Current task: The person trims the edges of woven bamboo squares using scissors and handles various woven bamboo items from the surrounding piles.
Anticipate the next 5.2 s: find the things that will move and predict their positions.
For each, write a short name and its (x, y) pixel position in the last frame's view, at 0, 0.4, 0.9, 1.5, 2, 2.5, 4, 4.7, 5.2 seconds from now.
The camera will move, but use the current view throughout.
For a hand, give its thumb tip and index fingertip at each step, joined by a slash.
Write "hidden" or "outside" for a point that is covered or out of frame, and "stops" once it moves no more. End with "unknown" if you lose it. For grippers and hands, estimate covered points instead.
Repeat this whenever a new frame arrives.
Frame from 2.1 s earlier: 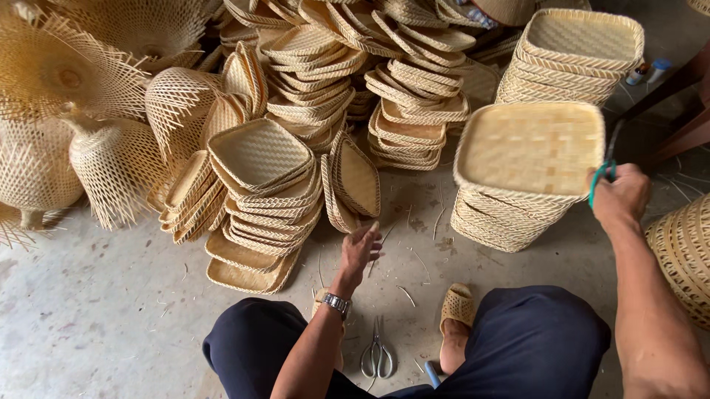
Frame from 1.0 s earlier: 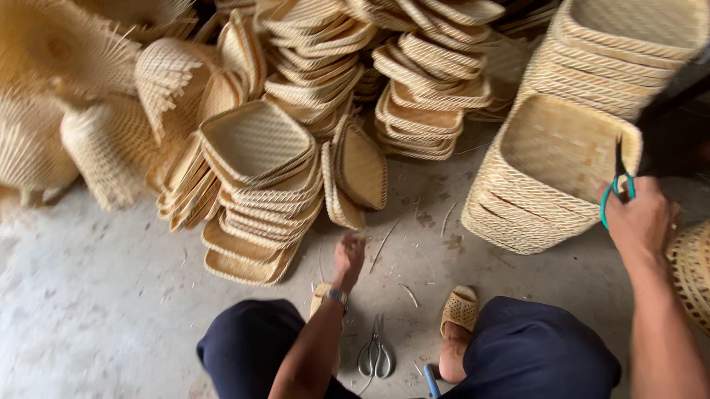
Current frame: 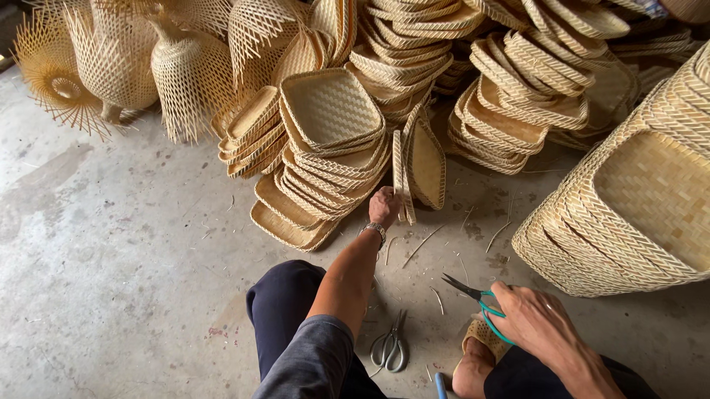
green-handled scissors: (480, 297) (472, 294) (464, 287) (562, 216) (626, 186) (619, 211) (636, 198) (623, 201) (509, 200)
square woven bamboo tray: (397, 168) (390, 165) (386, 149) (406, 88) (471, 177) (460, 186) (470, 144) (456, 223) (437, 164)
left hand: (402, 189)/(391, 187) (396, 183)/(392, 194) (384, 164)/(380, 173) (322, 93)/(327, 80) (350, 146)/(369, 143) (394, 179)/(401, 163) (359, 160)/(358, 144) (375, 168)/(387, 154) (374, 189)/(386, 163)
right hand: (488, 311)/(504, 298) (483, 307)/(497, 295) (470, 307)/(488, 291) (543, 208)/(554, 209) (581, 183)/(600, 191) (572, 201)/(608, 209) (595, 209)/(594, 208) (577, 192)/(605, 197) (481, 233)/(536, 200)

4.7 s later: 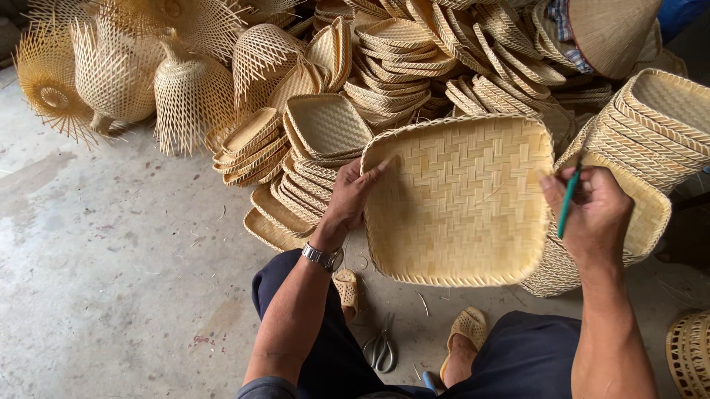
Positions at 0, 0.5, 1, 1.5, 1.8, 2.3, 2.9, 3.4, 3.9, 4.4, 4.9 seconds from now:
green-handled scissors: (574, 183) (495, 183) (494, 186) (500, 188) (499, 188) (504, 191) (492, 199) (494, 199) (540, 178) (561, 179) (578, 180)
square woven bamboo tray: (457, 201) (444, 152) (443, 149) (440, 152) (440, 153) (429, 156) (401, 153) (400, 153) (417, 144) (446, 161) (471, 179)
left hand: (384, 166)/(392, 157) (384, 182)/(397, 159) (381, 188)/(396, 160) (385, 195)/(400, 164) (385, 194)/(401, 163) (385, 193)/(402, 168) (407, 196)/(416, 171) (405, 197)/(413, 174) (364, 162)/(366, 149) (363, 159)/(363, 150) (433, 191)/(403, 142)
right hand: (543, 177)/(561, 182) (475, 210)/(515, 182) (482, 208)/(521, 206) (483, 211)/(519, 193) (482, 209)/(518, 193) (488, 210)/(523, 204) (481, 231)/(520, 208) (481, 235)/(522, 210) (506, 190)/(544, 179) (529, 192)/(534, 183) (544, 189)/(556, 192)

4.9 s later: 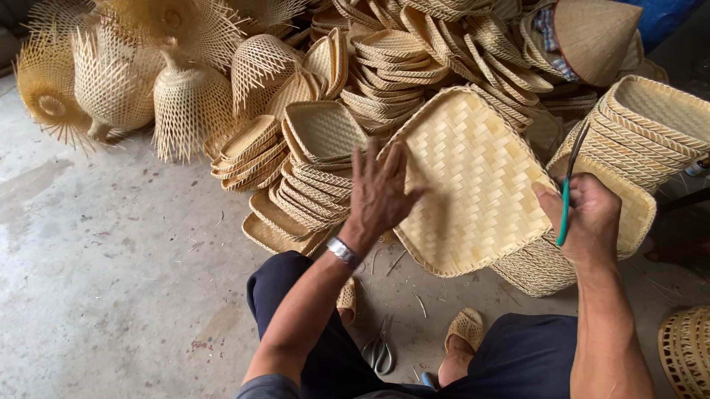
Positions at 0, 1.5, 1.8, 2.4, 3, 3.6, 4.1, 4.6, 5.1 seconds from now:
green-handled scissors: (568, 181) (625, 175) (611, 161) (642, 169) (662, 176) (662, 186) (667, 184) stops
square woven bamboo tray: (466, 181) (500, 159) (482, 172) (517, 148) (535, 150) (536, 147) (543, 151) (539, 152) (538, 141)
left hand: (430, 193)/(400, 145) (355, 141)/(372, 121) (384, 155)/(399, 151) (393, 159)/(405, 147) (439, 185)/(427, 149) (421, 168)/(412, 148) (410, 173)/(411, 147) (437, 184)/(435, 150) (421, 170)/(408, 146)
right hand: (536, 189)/(548, 192) (588, 178)/(599, 185) (578, 168)/(589, 171) (603, 165)/(606, 190) (626, 171)/(613, 171) (629, 176)/(628, 185) (635, 190)/(637, 187) (634, 176)/(627, 177) (633, 191)/(633, 192)

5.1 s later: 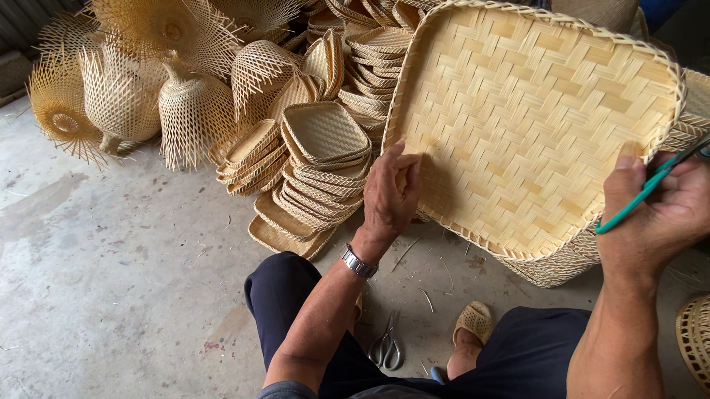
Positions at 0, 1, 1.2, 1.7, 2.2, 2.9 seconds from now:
green-handled scissors: (669, 166) (653, 171) (652, 174) (613, 172) (590, 179) (559, 170)
square woven bamboo tray: (532, 131) (521, 146) (521, 149) (497, 157) (472, 182) (459, 163)
left hand: (416, 167)/(400, 144) (435, 167)/(430, 139) (435, 160)/(431, 141) (448, 183)/(442, 166) (394, 154)/(400, 149) (384, 172)/(382, 162)
right hand: (632, 177)/(633, 177) (614, 178)/(629, 187) (610, 177)/(625, 189) (588, 172)/(598, 185) (555, 179)/(569, 185) (527, 180)/(557, 204)

